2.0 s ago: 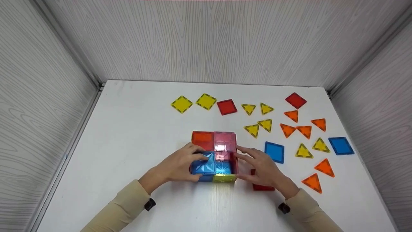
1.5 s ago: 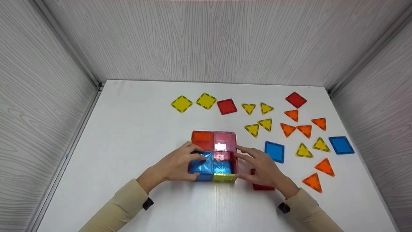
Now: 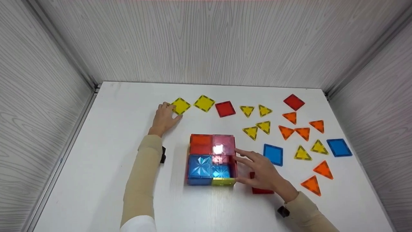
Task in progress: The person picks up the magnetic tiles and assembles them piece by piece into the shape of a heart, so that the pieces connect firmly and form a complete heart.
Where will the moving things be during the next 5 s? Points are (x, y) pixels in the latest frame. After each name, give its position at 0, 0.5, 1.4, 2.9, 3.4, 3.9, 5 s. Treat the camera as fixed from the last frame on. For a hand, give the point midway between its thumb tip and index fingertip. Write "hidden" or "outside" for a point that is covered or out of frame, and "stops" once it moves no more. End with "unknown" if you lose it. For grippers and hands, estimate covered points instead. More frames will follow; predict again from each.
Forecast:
multicolored magnetic tile box: (212, 160) (212, 160) (212, 160) (212, 160) (212, 160) (213, 160) (188, 148)
blue square tile: (200, 166) (200, 166) (200, 166) (200, 166) (200, 166) (200, 166) (178, 154)
yellow square tile: (180, 106) (180, 106) (182, 114) (221, 164) (225, 168) (225, 168) (198, 154)
left hand: (176, 108) (179, 105) (179, 115) (216, 165) (221, 169) (219, 170) (183, 153)
right hand: (230, 165) (231, 165) (231, 166) (232, 163) (231, 164) (231, 164) (205, 151)

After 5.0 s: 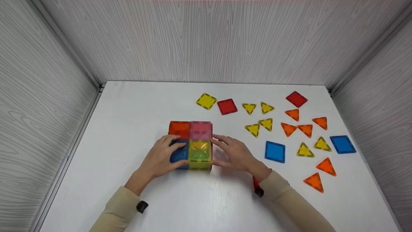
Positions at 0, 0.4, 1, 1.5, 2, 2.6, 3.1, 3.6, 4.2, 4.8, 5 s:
multicolored magnetic tile box: (190, 145) (175, 136) (161, 123) (154, 115) stops
blue square tile: (179, 150) (163, 140) (149, 125) (143, 116) stops
yellow square tile: (200, 151) (184, 141) (168, 126) (161, 117) stops
yellow triangle tile: (253, 130) (253, 130) (253, 130) (253, 130) (253, 130) (253, 130) (253, 130) (229, 137) (196, 145) stops
left hand: (185, 150) (168, 139) (152, 125) (146, 117) (149, 120) (151, 120) (150, 120) (150, 119) (150, 119) (151, 120) (159, 124)
right hand: (207, 148) (191, 137) (175, 123) (168, 117) (198, 122) (249, 127) (248, 130) (225, 137) (193, 146) (193, 144) (205, 137)

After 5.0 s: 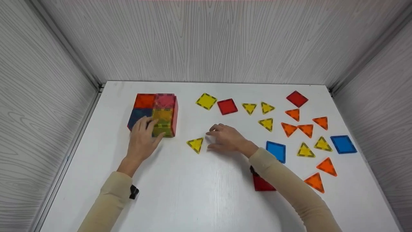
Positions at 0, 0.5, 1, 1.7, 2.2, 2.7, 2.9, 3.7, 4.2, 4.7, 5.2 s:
yellow triangle tile: (250, 108) (250, 108) (248, 108) (247, 112) (243, 122) (222, 137) (218, 140) (214, 143) stops
left hand: (159, 124) (193, 142) (196, 144) (198, 146) (198, 146) (201, 144) (202, 145) (205, 143) stops
right hand: (205, 138) (239, 115) (244, 108) (243, 113) (239, 122) (219, 138) (215, 141) (215, 139) (250, 123) (265, 121) (259, 123)

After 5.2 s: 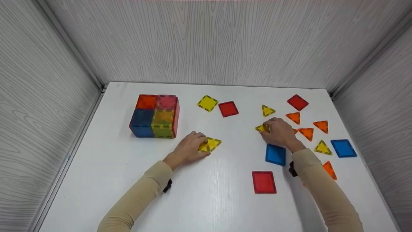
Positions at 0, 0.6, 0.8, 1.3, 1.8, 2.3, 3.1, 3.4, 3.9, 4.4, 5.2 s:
yellow triangle tile: (204, 146) (205, 146) (205, 146) (206, 145) (205, 145) (205, 146) (204, 139) (202, 134) (200, 129) stops
yellow triangle tile: (213, 143) (213, 143) (213, 143) (214, 142) (213, 143) (214, 142) (211, 136) (209, 132) (208, 128) stops
yellow triangle tile: (263, 129) (231, 146) (227, 149) (224, 148) (222, 147) (222, 146) (220, 140) (218, 134) (217, 130) stops
left hand: (207, 144) (207, 144) (207, 144) (208, 143) (207, 142) (206, 142) (202, 131) (199, 127) (198, 123) stops
right hand: (259, 125) (228, 144) (223, 146) (219, 146) (219, 144) (219, 143) (217, 135) (214, 130) (213, 126) (213, 125) (256, 110)

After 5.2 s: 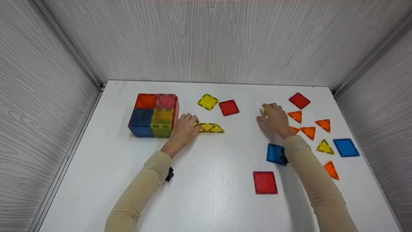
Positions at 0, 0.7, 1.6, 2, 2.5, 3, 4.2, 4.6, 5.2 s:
yellow triangle tile: (267, 109) (268, 110) (246, 131) (222, 144) (206, 158) stops
orange triangle tile: (294, 130) (294, 130) (294, 130) (294, 130) (294, 130) (294, 130) (291, 131) (290, 131) (286, 131)
left hand: (197, 122) (197, 121) (197, 122) (197, 122) (197, 122) (196, 121) (207, 157) stops
right hand: (257, 108) (262, 110) (243, 133) (220, 147) (205, 160) (206, 160) (286, 129) (286, 129) (279, 130)

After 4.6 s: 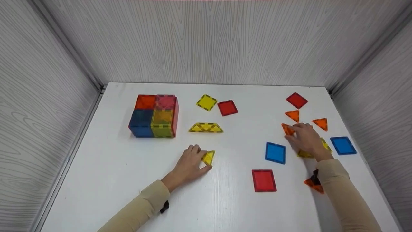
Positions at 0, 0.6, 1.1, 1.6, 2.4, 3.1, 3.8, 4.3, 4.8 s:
orange triangle tile: (288, 130) (283, 129) (248, 143) (229, 152) (223, 154) stops
right hand: (284, 129) (277, 129) (244, 143) (224, 151) (218, 151) (244, 139) (294, 121) (295, 125) (294, 126)

